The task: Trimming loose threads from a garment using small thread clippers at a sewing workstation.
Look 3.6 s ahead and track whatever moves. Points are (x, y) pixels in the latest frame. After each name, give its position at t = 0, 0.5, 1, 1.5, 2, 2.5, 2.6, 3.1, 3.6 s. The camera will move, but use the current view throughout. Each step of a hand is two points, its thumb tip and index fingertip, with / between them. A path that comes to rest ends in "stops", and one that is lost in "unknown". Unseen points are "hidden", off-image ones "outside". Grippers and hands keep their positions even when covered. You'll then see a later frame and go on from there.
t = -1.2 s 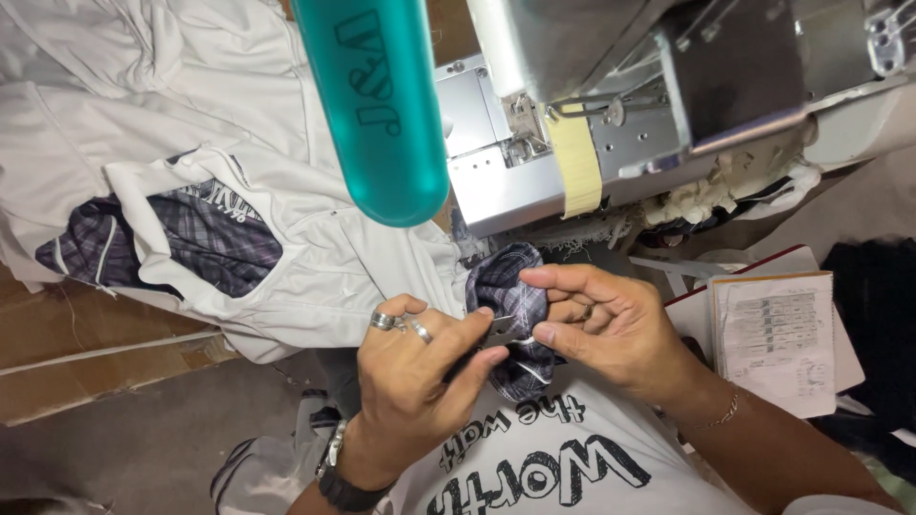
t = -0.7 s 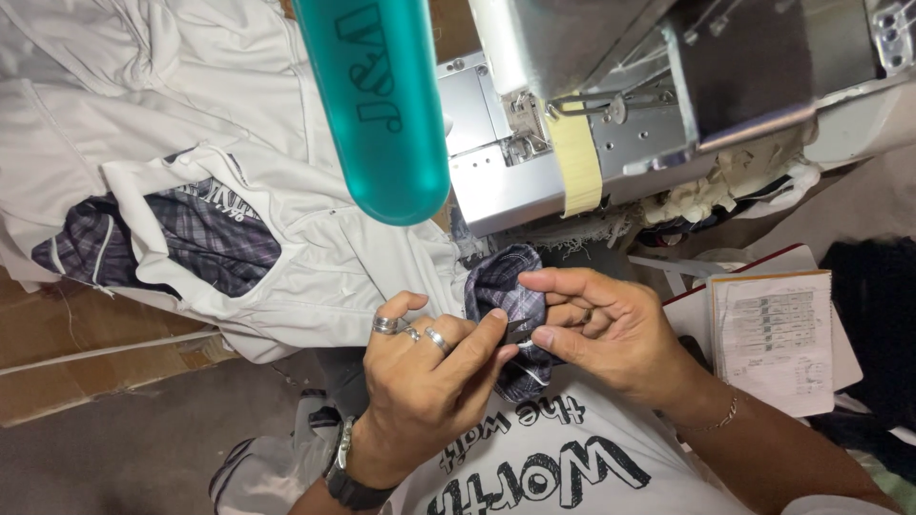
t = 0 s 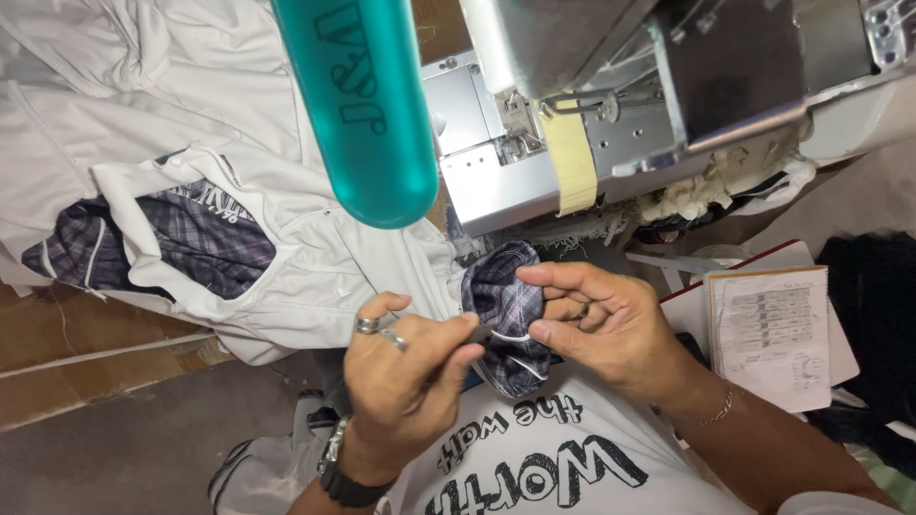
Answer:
small metal thread clippers: (478, 333) (678, 195) hidden hidden hidden hidden hidden hidden hidden
white shirt with purple plaid trim: (286, 243) (281, 223) (276, 183) (218, 288) outside (241, 258) (240, 264) (202, 287) outside
left hand: (475, 345)/(470, 321) (631, 284)/(670, 252) (785, 136)/(785, 135) (19, 259)/outside outside (119, 372)/(79, 406) (115, 379)/(66, 412) (54, 417)/(73, 380) outside
right hand: (532, 333)/(520, 274) (526, 293)/(524, 257) (552, 282)/(565, 257) (540, 413)/(532, 388) (390, 506)/(374, 497) (385, 412)/(370, 408) (379, 416)/(367, 412) (318, 249)/(265, 228) (287, 387)/(300, 369)

